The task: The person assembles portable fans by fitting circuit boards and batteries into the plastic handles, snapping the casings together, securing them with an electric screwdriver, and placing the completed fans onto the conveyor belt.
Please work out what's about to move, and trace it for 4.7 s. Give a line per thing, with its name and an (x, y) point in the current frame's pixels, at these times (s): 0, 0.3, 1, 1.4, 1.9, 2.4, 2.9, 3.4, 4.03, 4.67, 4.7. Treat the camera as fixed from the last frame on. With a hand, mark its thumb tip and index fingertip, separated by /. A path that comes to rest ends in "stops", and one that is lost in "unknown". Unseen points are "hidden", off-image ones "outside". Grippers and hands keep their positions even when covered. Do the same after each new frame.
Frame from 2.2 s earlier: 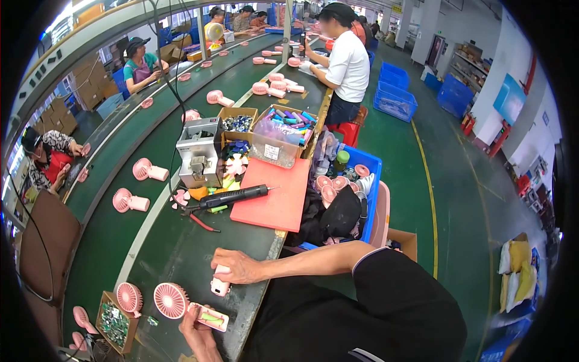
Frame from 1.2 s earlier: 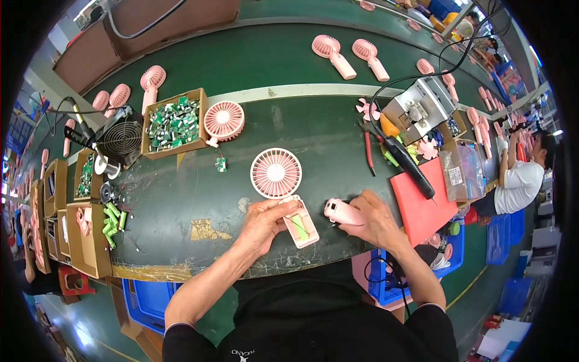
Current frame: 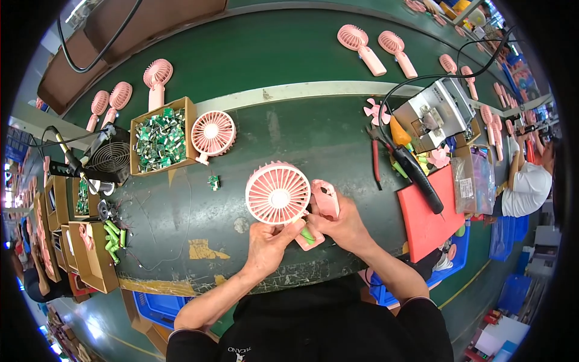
pink handheld fan: (288, 206) (286, 202) (297, 186) (298, 186) (296, 184) (292, 181) (290, 179) (287, 177) (291, 189) stops
pink fan handle cover: (325, 199) (330, 196) (336, 203) (326, 201) (321, 198) (309, 195) (307, 194) (308, 202) (310, 220) stops
left hand: (300, 222)/(303, 216) (299, 216)/(304, 212) (302, 192)/(315, 190) (300, 187)/(318, 186) (297, 185)/(315, 187) (301, 187)/(305, 185) (297, 185)/(300, 182) (297, 192)/(304, 184) (299, 207)/(306, 197) (301, 217)/(310, 205) (301, 218)/(310, 205)
right hand: (309, 218)/(310, 197) (314, 214)/(312, 194) (333, 215)/(343, 190) (326, 212)/(336, 189) (322, 210)/(332, 189) (312, 212)/(325, 195) (308, 214)/(323, 197) (306, 235)/(306, 226) (310, 237)/(305, 244) (296, 252)/(296, 245) (297, 251)/(297, 244)

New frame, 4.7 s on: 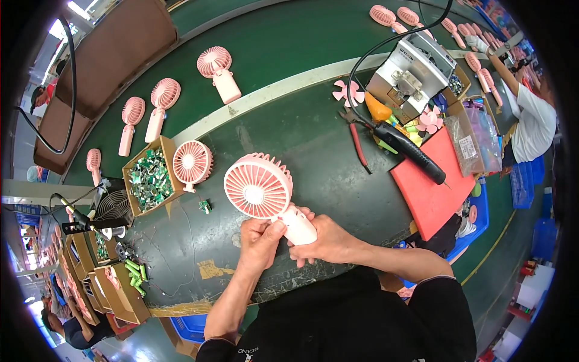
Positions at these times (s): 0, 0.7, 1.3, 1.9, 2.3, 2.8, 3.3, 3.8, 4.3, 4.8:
pink handheld fan: (271, 200) (293, 180) (295, 180) (295, 176) (307, 161) (328, 134) (326, 134) (333, 137) stops
pink fan handle cover: (299, 226) (301, 213) (301, 213) (304, 211) (329, 186) hidden hidden hidden hidden hidden
black electric screwdriver: (410, 153) (410, 153) (410, 153) (410, 153) (410, 153) (401, 149) (439, 77) (400, 66) (381, 71) (378, 84)
left hand: (283, 225)/(294, 209) (304, 216)/(308, 202) (304, 213)/(310, 203) (306, 208)/(312, 200) (346, 194)/(330, 170) (349, 162)/(342, 139) (345, 161)/(342, 140) (347, 163)/(347, 149) stops
right hand: (293, 255)/(293, 248) (292, 243)/(284, 230) (291, 244)/(282, 229) (297, 243)/(286, 227) (332, 209)/(336, 185) (406, 166)/(410, 137) (469, 54)/(419, 38) (458, 67)/(381, 27) (400, 82)/(360, 49) (362, 105)/(355, 76)

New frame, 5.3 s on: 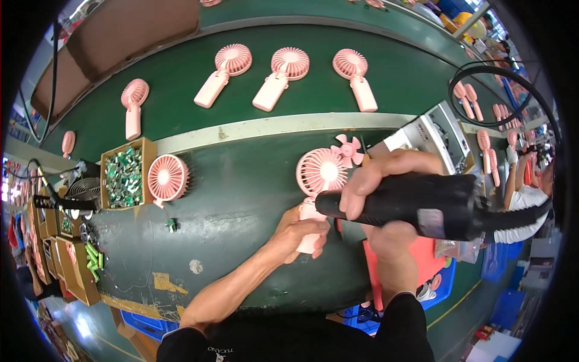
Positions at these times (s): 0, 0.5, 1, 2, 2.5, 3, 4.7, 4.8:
pink handheld fan: (317, 195) (316, 192) (308, 193) (323, 183) (321, 182) (319, 182) (338, 61) (338, 61)
black electric screwdriver: (403, 203) (415, 182) (395, 185) (473, 187) (466, 183) (461, 183) (515, 169) (503, 156)
pink handheld fan: (224, 73) (224, 73) (224, 73) (224, 73) (224, 73) (224, 73) (367, 74) (371, 93)
left hand: (327, 226)/(329, 214) (318, 223)/(320, 216) (317, 224)/(318, 217) (320, 220)/(311, 202) (305, 208)/(308, 203) (305, 207)/(307, 200) (340, 90)/(333, 82) (335, 122)/(327, 108)
right hand: (391, 228)/(387, 154) (361, 193)/(385, 149) (341, 202)/(368, 158) (513, 203)/(480, 137) (506, 203)/(472, 137) (497, 202)/(464, 140) (516, 165)/(510, 130) (486, 138)/(496, 118)

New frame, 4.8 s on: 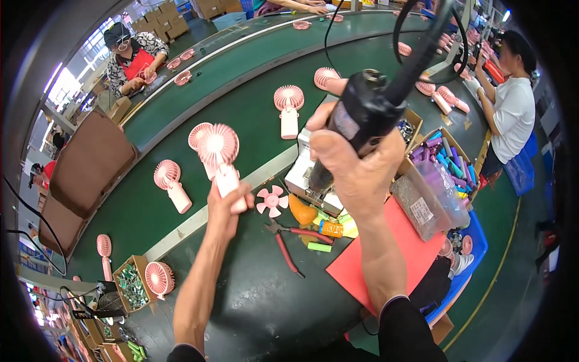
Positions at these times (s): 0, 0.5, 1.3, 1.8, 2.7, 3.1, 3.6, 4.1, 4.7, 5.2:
black electric screwdriver: (357, 122) (312, 152) (239, 230) (220, 233) (291, 142) (342, 131) (292, 170) (252, 206) (246, 221) (238, 227)
pink handheld fan: (223, 165) (225, 249) (213, 254) (225, 249) (248, 240) (229, 241) (213, 248) (210, 249) (217, 254) (217, 256)
left hand: (245, 186)/(239, 176) (276, 263)/(268, 247) (281, 266)/(273, 247) (269, 265)/(272, 257) (264, 263)/(259, 246) (271, 264)/(264, 248) (271, 260)/(265, 246) (271, 261)/(265, 247) (278, 260)/(270, 244) (276, 260)/(270, 246)
right hand: (308, 130)/(330, 86) (301, 122)/(292, 114) (221, 251)/(227, 188) (205, 262)/(213, 223) (238, 173)/(262, 144) (299, 126)/(324, 106) (274, 150)/(275, 134) (228, 212)/(235, 171) (233, 219)/(234, 188) (226, 232)/(233, 192)

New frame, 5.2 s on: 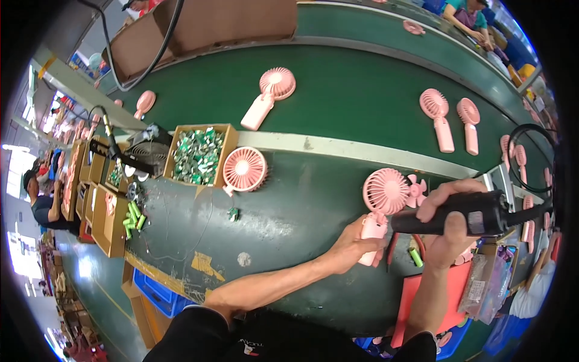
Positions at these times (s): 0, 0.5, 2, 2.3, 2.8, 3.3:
black electric screwdriver: (452, 215) (521, 240) (514, 199) (498, 204) (475, 221) (469, 219)
pink handheld fan: (380, 213) (417, 183) (449, 121) stops
pink handheld fan: (270, 96) (270, 96) (425, 231) (416, 222) (405, 220) (403, 219)
left hand: (383, 243)/(384, 226) (380, 198)/(378, 175) (379, 249)/(379, 226) (381, 247)/(382, 226) stops
right hand: (452, 215)/(460, 181) (530, 240)/(534, 210) (509, 175)/(513, 172) (516, 186)/(508, 165) (486, 221)/(483, 176) (458, 219)/(478, 179)

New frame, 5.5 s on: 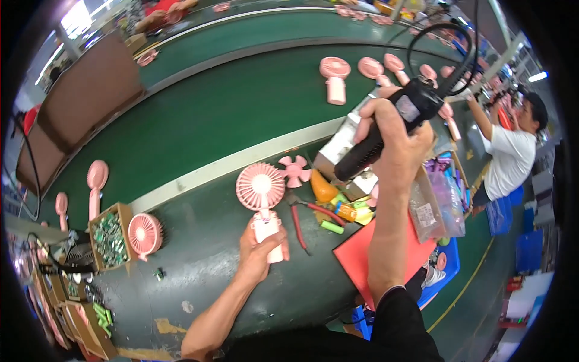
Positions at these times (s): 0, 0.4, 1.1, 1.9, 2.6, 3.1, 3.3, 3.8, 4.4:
black electric screwdriver: (391, 127) (344, 158) (310, 174) (301, 191) (386, 171) (375, 171) (377, 173) (375, 173) (372, 171)
left hand: (283, 234)/(277, 219) (281, 233)/(275, 217) (283, 235)/(274, 217) (287, 236)/(282, 213) (282, 232)/(264, 206) (264, 224)/(268, 219) (268, 227)/(272, 222) (264, 225)/(270, 220) (269, 226)/(274, 223)
right hand: (374, 101)/(380, 96) (331, 147)/(328, 112) (293, 173)/(290, 135) (305, 187)/(306, 136) (421, 173)/(395, 113) (407, 174)/(383, 113) (410, 175)/(383, 114) (401, 176)/(383, 114) (394, 174)/(371, 118)

